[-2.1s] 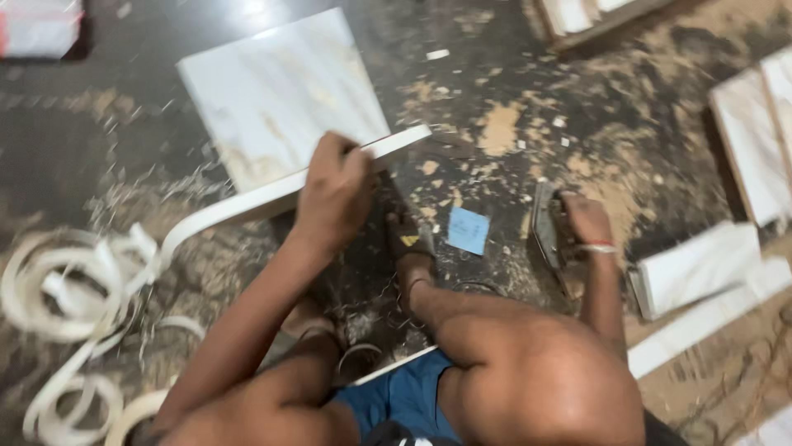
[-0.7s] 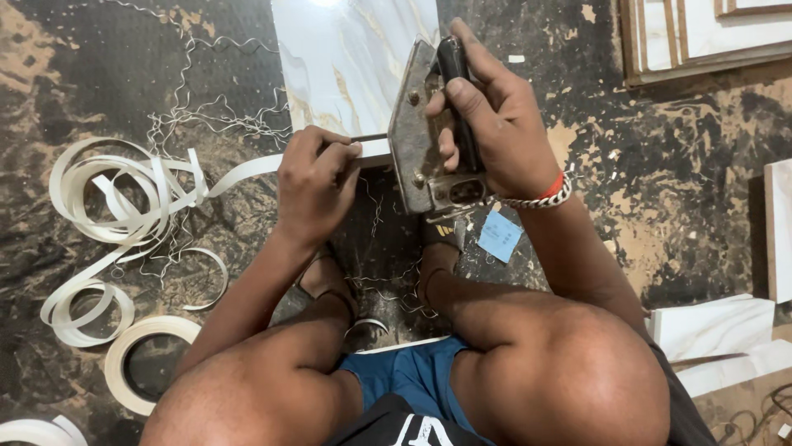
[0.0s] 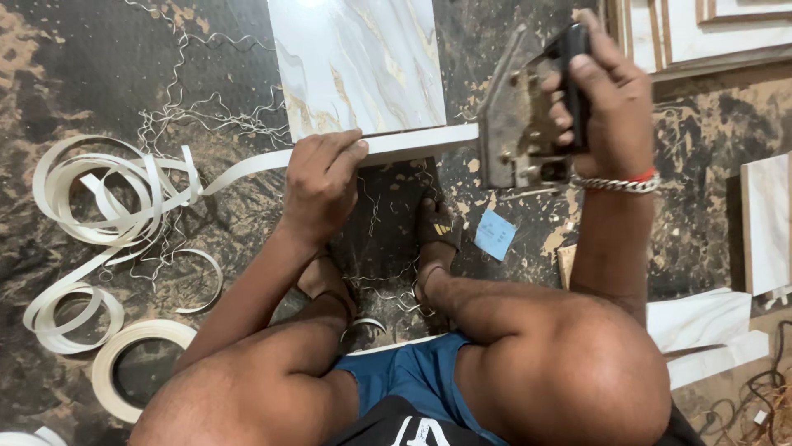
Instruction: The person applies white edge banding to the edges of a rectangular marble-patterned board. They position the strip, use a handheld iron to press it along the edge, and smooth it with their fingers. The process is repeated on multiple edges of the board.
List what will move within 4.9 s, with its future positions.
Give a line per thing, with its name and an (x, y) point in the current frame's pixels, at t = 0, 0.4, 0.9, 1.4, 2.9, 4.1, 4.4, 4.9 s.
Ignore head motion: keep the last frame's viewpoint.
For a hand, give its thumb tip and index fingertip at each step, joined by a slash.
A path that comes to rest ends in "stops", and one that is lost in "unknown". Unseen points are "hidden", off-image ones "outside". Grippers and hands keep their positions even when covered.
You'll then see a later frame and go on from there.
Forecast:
metal iron with black handle: (530, 114) (397, 129) (392, 128) (508, 122) (225, 151) (402, 126) (456, 115) (421, 124)
rectangular marble-patterned board: (386, 151) (343, 162) (326, 162) (349, 159) (416, 134) (329, 168) (334, 165) (347, 162)
long white edge banding strip: (377, 144) (336, 153) (316, 156) (336, 152) (250, 155) (309, 151) (323, 151) (331, 152)
left hand: (352, 154)/(364, 143) (319, 161)/(308, 166) (285, 174)/(286, 164) (280, 169)/(282, 161) (266, 170)/(237, 120) (275, 165)/(256, 150) (269, 168)/(254, 155) (283, 177)/(269, 158)
right hand: (578, 57)/(587, 5) (440, 76)/(441, 13) (446, 75)/(440, 18) (576, 65)/(575, 20) (276, 100)/(279, 27) (447, 66)/(444, 8) (494, 54)/outside (456, 69)/(456, 14)

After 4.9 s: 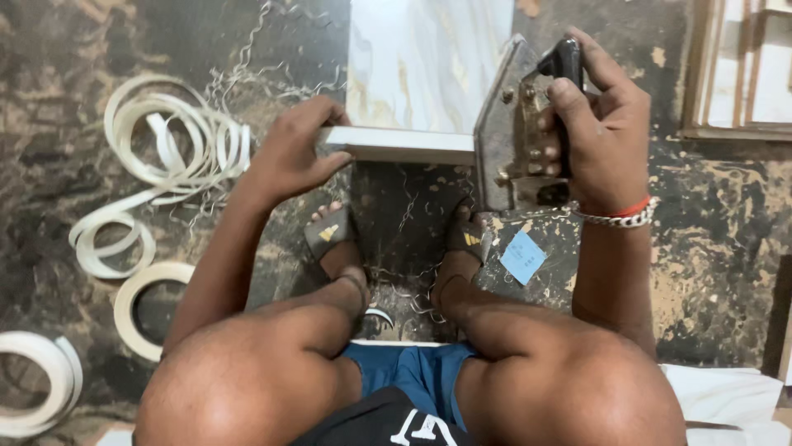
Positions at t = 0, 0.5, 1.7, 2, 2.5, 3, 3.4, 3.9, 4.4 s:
metal iron with black handle: (522, 128) (339, 129) (538, 130) (591, 135) (636, 131) (679, 224) (638, 303) (651, 322) (651, 322)
rectangular marble-patterned board: (415, 151) (484, 147) (419, 156) (428, 153) (480, 152) (515, 153) (511, 155) (519, 155) (475, 154)
long white edge banding strip: (402, 139) (324, 136) (406, 138) (419, 138) (477, 142) (527, 145) (530, 140) (520, 150) (470, 148)
left hand: (352, 153)/(343, 132) (356, 146)/(351, 123) (355, 137)/(344, 125) (353, 140)/(346, 130) (458, 156)/(453, 125) (515, 158)/(507, 140) (507, 134)/(494, 138) (508, 160)/(510, 138) (387, 156)/(382, 138)
right hand: (556, 83)/(568, 29) (360, 78)/(369, 8) (577, 80)/(590, 22) (636, 82)/(642, 33) (637, 82)/(632, 59) (717, 202)/(692, 205) (655, 287)/(658, 313) (573, 187)/(604, 140) (561, 166)/(576, 141)

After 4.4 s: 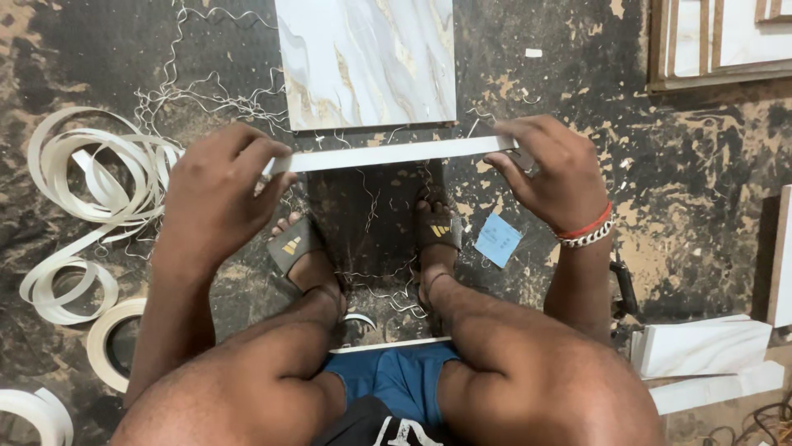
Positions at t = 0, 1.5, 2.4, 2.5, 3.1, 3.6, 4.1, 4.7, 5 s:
rectangular marble-patterned board: (390, 160) (388, 172) (380, 176) (381, 176) (369, 168) (390, 159) (374, 160) (392, 162) (393, 160)
long white edge banding strip: (384, 155) (384, 161) (377, 164) (378, 164) (360, 154) (384, 138) (367, 151) (389, 137) (304, 145)
left hand: (292, 177)/(280, 159) (267, 170)/(260, 174) (266, 173)/(262, 175) (266, 174)/(262, 176) (296, 167)/(285, 133) (368, 168)/(362, 103) (373, 170)/(343, 105) (369, 160)/(373, 109) (408, 172)/(390, 130)
right hand: (489, 157)/(499, 129) (495, 155)/(507, 139) (488, 155)/(507, 135) (492, 176)/(528, 109) (526, 94)/(466, 32) (397, 94)/(431, 35) (344, 175)/(364, 60) (389, 96)/(440, 51) (370, 119)/(373, 44)

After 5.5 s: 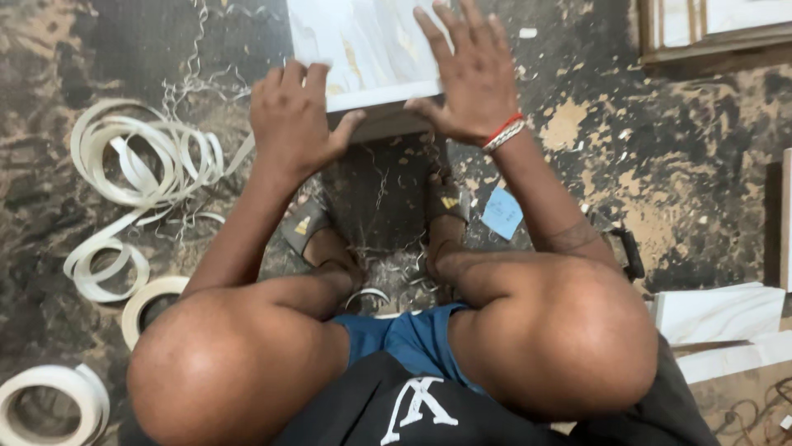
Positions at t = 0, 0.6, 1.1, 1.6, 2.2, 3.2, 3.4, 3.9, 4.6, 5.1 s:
rectangular marble-patterned board: (390, 119) (386, 108) (394, 111) (393, 112) (380, 114) (383, 107) (381, 108) (398, 103) (427, 126) (416, 133)
long white edge banding strip: (384, 95) (386, 95) (391, 95) (390, 96) (376, 96) (375, 90) (376, 94) (398, 80) (426, 112) (410, 124)
left hand: (353, 118)/(314, 73) (361, 129)/(323, 46) (357, 129)/(326, 54) (355, 127)/(326, 56) (345, 109)/(348, 68) (354, 116)/(310, 35) (325, 122)/(290, 75) (315, 129)/(309, 114) (332, 118)/(321, 114) (315, 144)/(311, 134)
right hand: (410, 98)/(436, 11) (576, 8)/(537, 1) (514, 72)/(509, 78) (514, 72)/(511, 79) (408, 64)/(432, 49) (539, 10)/outside (452, 70)/(447, 0) (470, 88)/(479, 77) (501, 129)/(513, 113) (504, 127)/(518, 115)

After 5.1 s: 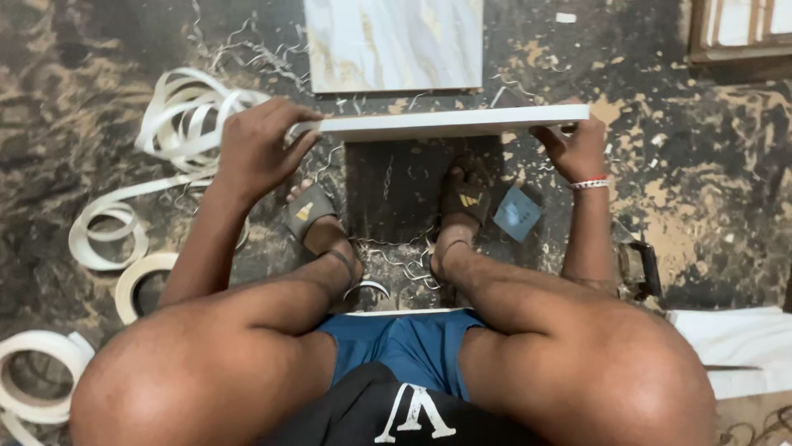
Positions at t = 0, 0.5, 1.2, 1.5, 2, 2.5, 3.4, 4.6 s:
rectangular marble-patterned board: (433, 128) (436, 132) (465, 125) (455, 124) (456, 128) (453, 128) (459, 126) (450, 122)
long white edge banding strip: (427, 119) (434, 121) (467, 118) (456, 118) (457, 119) (454, 121) (458, 134) (396, 104)
left hand: (319, 133)/(315, 122) (313, 133)/(311, 119) (410, 126)/(414, 109) (365, 127)/(358, 112) (365, 141)/(349, 122) (373, 135)/(358, 119) (376, 131)/(389, 121) (404, 127)/(391, 109)
right hand: (531, 127)/(547, 114) (571, 123)/(588, 101) (574, 125)/(589, 117) (574, 123)/(590, 112) (565, 122)/(585, 114) (577, 122)/(586, 120) (596, 120)/(595, 124) (417, 116)/(432, 50)

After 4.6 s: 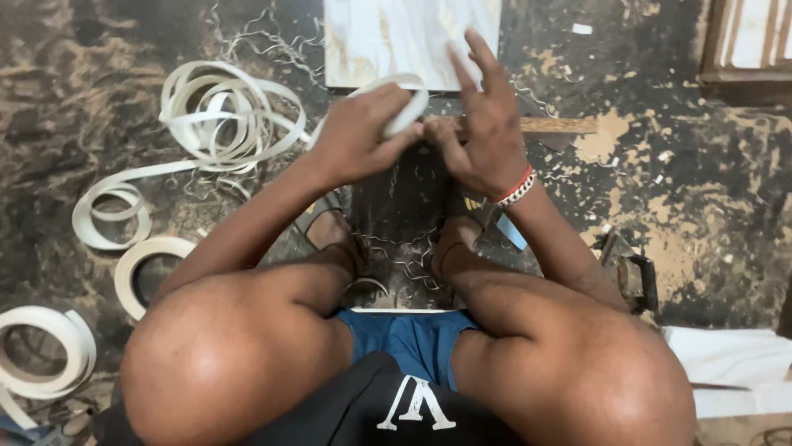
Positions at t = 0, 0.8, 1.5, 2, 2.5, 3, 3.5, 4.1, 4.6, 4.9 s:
rectangular marble-patterned board: (464, 126) (441, 117) (453, 132) (445, 135) (451, 133) (459, 131) (455, 132) (456, 125) (444, 129) (444, 131)
long white edge banding strip: (411, 105) (435, 121) (456, 128) (428, 130) (433, 129) (460, 130) (461, 126) (466, 132) (422, 126) (422, 128)
left hand: (418, 128)/(406, 110) (359, 128)/(356, 115) (355, 136)/(346, 120) (351, 138)/(346, 122) (355, 139)/(348, 122) (350, 137)/(344, 121) stops
right hand: (432, 118)/(451, 55) (555, 113)/(550, 123) (682, 142)/(666, 142) (499, 139)/(510, 121) (536, 131)/(537, 129) (627, 128)/(623, 120) (645, 122)/(650, 107) (678, 117)/(685, 98) (493, 135)/(496, 125) (510, 137)/(509, 127)

